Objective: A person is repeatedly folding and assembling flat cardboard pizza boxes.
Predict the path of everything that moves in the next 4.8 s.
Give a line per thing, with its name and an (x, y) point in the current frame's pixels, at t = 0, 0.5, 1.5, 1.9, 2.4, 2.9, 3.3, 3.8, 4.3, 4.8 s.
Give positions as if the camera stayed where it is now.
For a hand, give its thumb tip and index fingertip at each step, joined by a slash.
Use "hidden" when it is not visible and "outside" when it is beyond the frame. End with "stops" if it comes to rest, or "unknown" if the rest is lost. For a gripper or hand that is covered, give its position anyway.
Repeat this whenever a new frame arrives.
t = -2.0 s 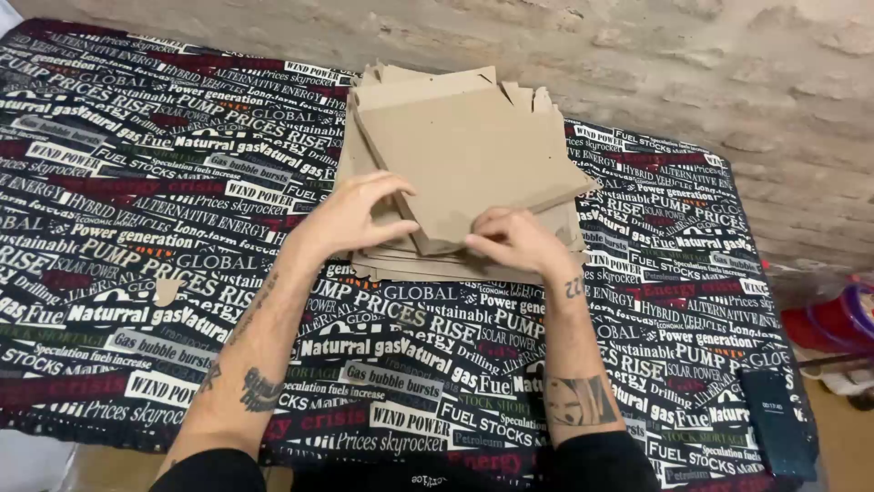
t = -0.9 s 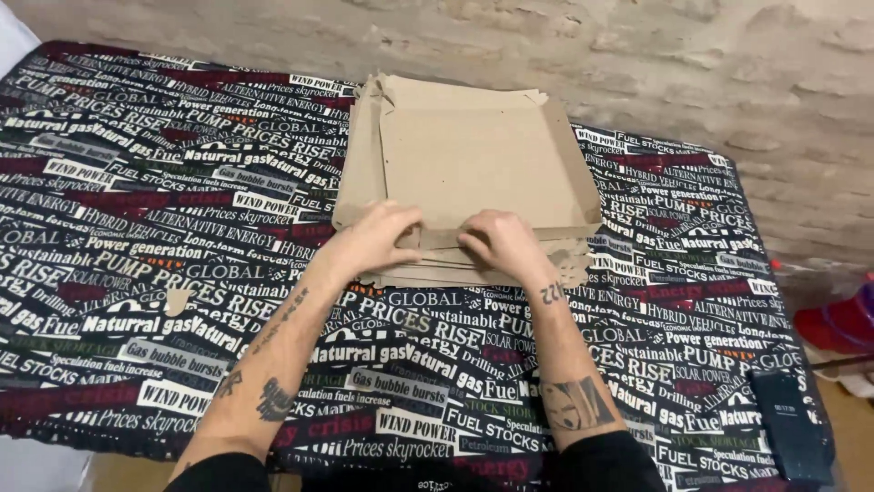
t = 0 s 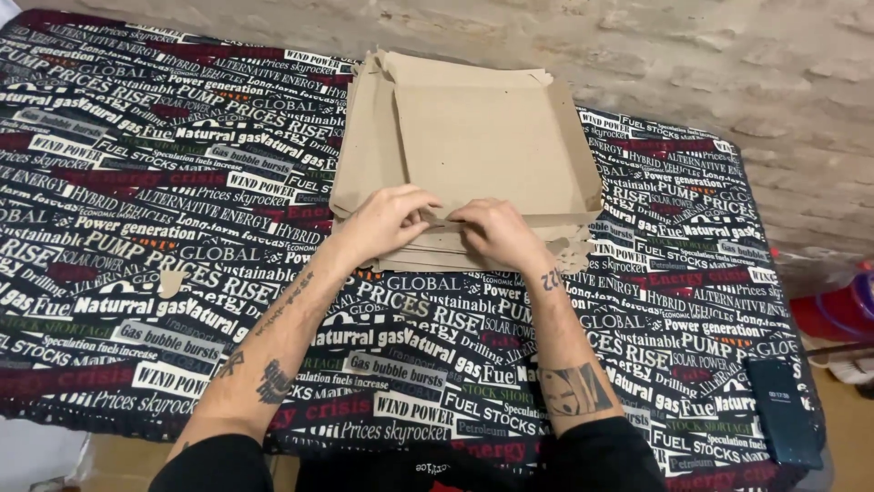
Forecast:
brown cardboard pizza box half: (492, 150) (438, 164) (481, 145) (494, 144) (492, 149) (479, 141) (464, 138) (236, 135) (151, 166) (146, 170)
left hand: (423, 228)/(442, 209) (351, 211)/(368, 164) (388, 237)/(408, 221) (415, 214)/(420, 211) (433, 224)/(438, 209) (405, 211)/(408, 199) (390, 203)/(393, 197) (137, 236)/(134, 215) (72, 260)/(43, 215) (353, 207)/(356, 192)
right hand: (464, 232)/(447, 225) (499, 251)/(488, 260) (450, 224)/(451, 217) (454, 213)/(455, 207) (441, 224)/(438, 218) (463, 216)/(452, 208) (470, 211)/(461, 202) (477, 223)/(477, 205) (479, 241)/(472, 230) (501, 213)/(484, 201)

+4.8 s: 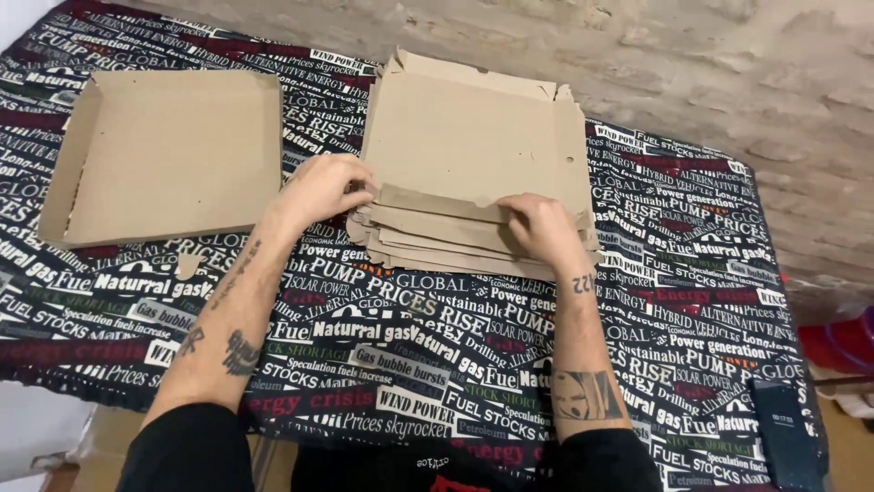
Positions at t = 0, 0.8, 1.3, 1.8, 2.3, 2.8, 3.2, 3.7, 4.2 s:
brown cardboard pizza box half: (478, 142) (487, 147) (491, 148) (493, 149) (495, 147) (486, 148) (497, 143) (496, 150) (447, 137)
left hand: (369, 202)/(372, 188) (402, 216)/(394, 209) (399, 213)/(402, 211) (389, 212)/(402, 174) (401, 219)/(398, 209) (382, 222)/(374, 220) (391, 185)/(401, 168) (417, 231)/(415, 204) (318, 148)/(316, 142)
right hand: (513, 218)/(497, 205) (458, 223)/(447, 218) (451, 222)/(439, 220) (461, 218)/(447, 211) (456, 223)/(442, 218) (460, 220)/(448, 212) (474, 209)/(461, 201) (459, 225)/(444, 217) (551, 215)/(532, 197)

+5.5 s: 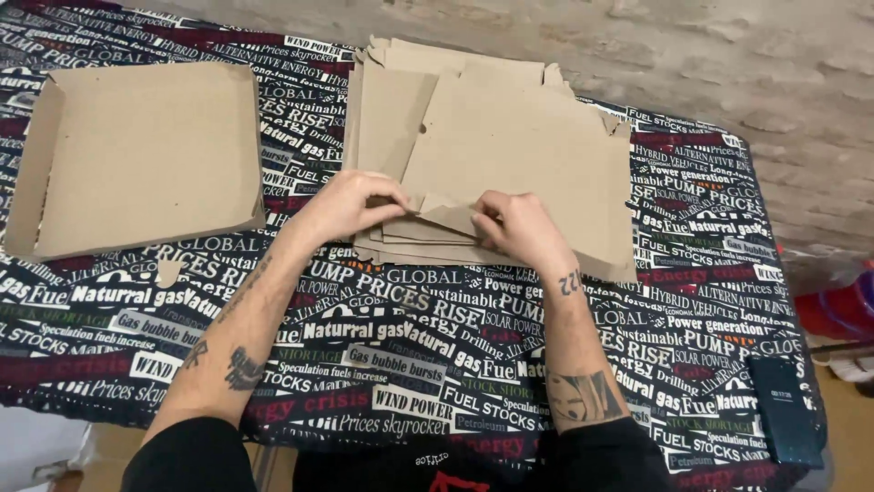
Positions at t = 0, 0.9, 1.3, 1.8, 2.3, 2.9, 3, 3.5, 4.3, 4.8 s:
brown cardboard pizza box half: (519, 167) (498, 144) (444, 137) (422, 135) (446, 179) (451, 173) (447, 170) (441, 166) (438, 165) (464, 165)
left hand: (401, 210)/(409, 210) (415, 222)/(420, 207) (335, 176)/(339, 171) (310, 176)/(317, 166) (340, 243)/(343, 243) (346, 240)/(351, 239) (346, 238)/(351, 238) (346, 234)/(347, 236) (347, 234)/(348, 235) (380, 249)/(382, 227)
right hand: (474, 220)/(475, 222) (449, 222)/(450, 222) (540, 182)/(534, 171) (517, 219)/(507, 193) (571, 164)/(580, 142) (565, 127)/(563, 118) (559, 123)/(554, 113) (544, 129)/(538, 109) (540, 120)/(528, 109) (557, 108)/(568, 89)

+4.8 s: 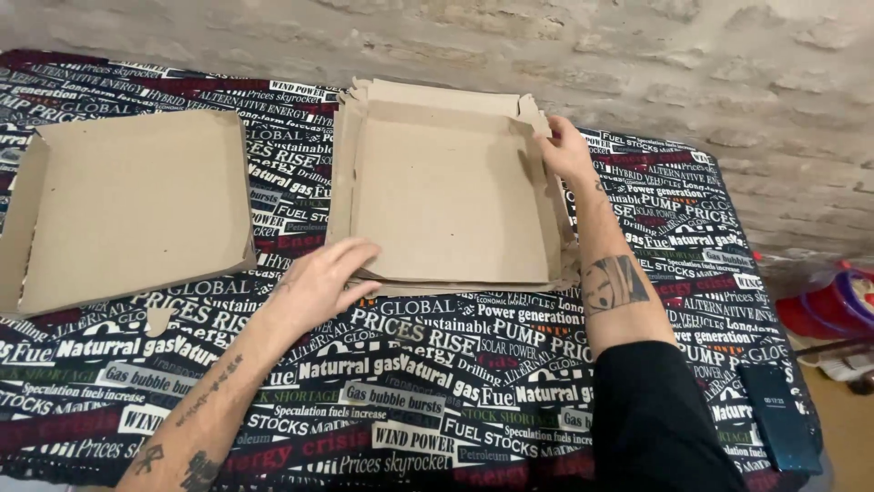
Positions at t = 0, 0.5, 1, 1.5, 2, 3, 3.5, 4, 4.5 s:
brown cardboard pizza box half: (134, 208) (117, 204) (278, 117) (574, 153) (483, 192) (485, 236) (455, 325) (458, 322) (457, 312)
brown cardboard pizza box half: (451, 194) (455, 200) (455, 200) (455, 200) (468, 202) (475, 238) (450, 312) stops
left hand: (374, 279)/(374, 258) (249, 243)/(228, 249) (169, 271)/(160, 203) (397, 222)/(407, 201) (384, 250)/(362, 253) (386, 303)/(353, 283) (349, 288)/(329, 272) (375, 223)/(349, 237) (376, 215)/(350, 215)
right hand: (534, 136)/(543, 118) (582, 192)/(580, 176) (583, 239)/(574, 203) (647, 264)/(629, 249) (563, 256)/(564, 260) (571, 294)/(572, 284) (547, 320)/(563, 299) (538, 230)/(539, 250) (541, 218)/(536, 232)

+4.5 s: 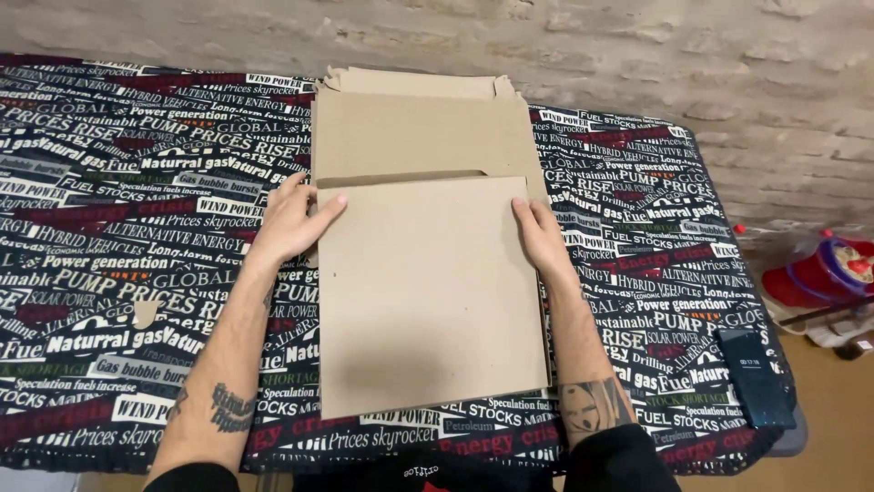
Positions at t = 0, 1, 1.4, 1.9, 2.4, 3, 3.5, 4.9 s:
brown cardboard pizza box half: (430, 291) (422, 300) (413, 309) (414, 309) (410, 312) (411, 312) (411, 310) (416, 291)
brown cardboard pizza box half: (430, 287) (419, 293) (412, 298) (412, 300) (410, 300) (410, 301) (411, 303) (419, 296)
left hand: (346, 200)/(323, 202) (322, 201)/(305, 211) (310, 212)/(290, 221) (317, 202)/(313, 221) (314, 216)/(296, 203) (279, 205)/(300, 213) (229, 214)/(318, 202) (289, 191)/(314, 163)
right hand: (513, 196)/(511, 211) (511, 181)/(508, 185) (499, 180)/(493, 170) (487, 185)/(489, 169) (482, 191)/(480, 167) (492, 184)/(491, 158) (504, 179)/(496, 159) (509, 178)/(504, 161)

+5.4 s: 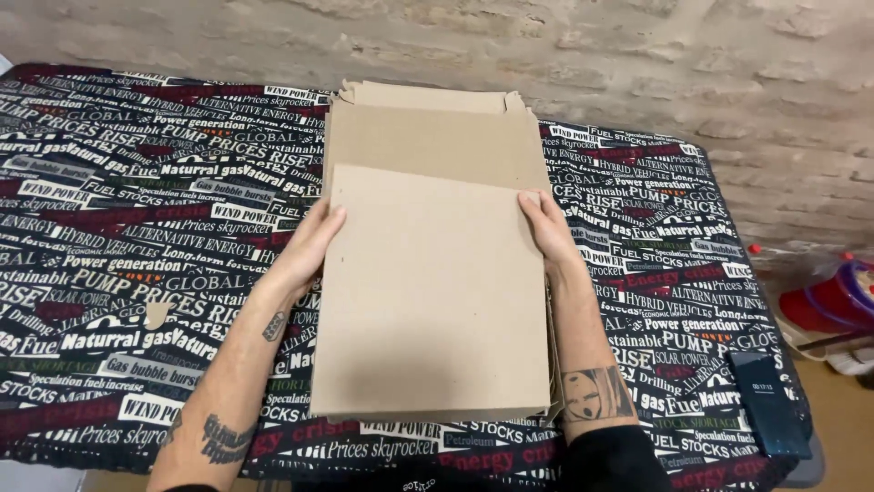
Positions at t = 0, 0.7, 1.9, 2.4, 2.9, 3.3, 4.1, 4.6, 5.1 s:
brown cardboard pizza box half: (434, 290) (441, 246) (425, 195) (425, 192) (421, 203) (420, 205) (414, 198) (422, 186) (438, 169)
brown cardboard pizza box half: (437, 297) (442, 256) (431, 212) (433, 208) (429, 215) (427, 215) (423, 211) (431, 203) (448, 193)
left hand: (335, 209)/(334, 193) (314, 256)/(328, 259) (384, 272)/(381, 269) (394, 298)/(352, 260) (460, 316)/(475, 266) (474, 360)/(482, 280) (464, 328)/(471, 322) (479, 332)/(472, 314) (458, 295)/(437, 299)
right hand: (518, 195)/(521, 189) (555, 192)/(559, 189) (544, 182)/(557, 184) (518, 193)/(518, 197) (519, 195)/(503, 189) (529, 196)/(520, 192) (523, 199)/(526, 198) (527, 203)/(529, 201) (524, 206)/(530, 204)

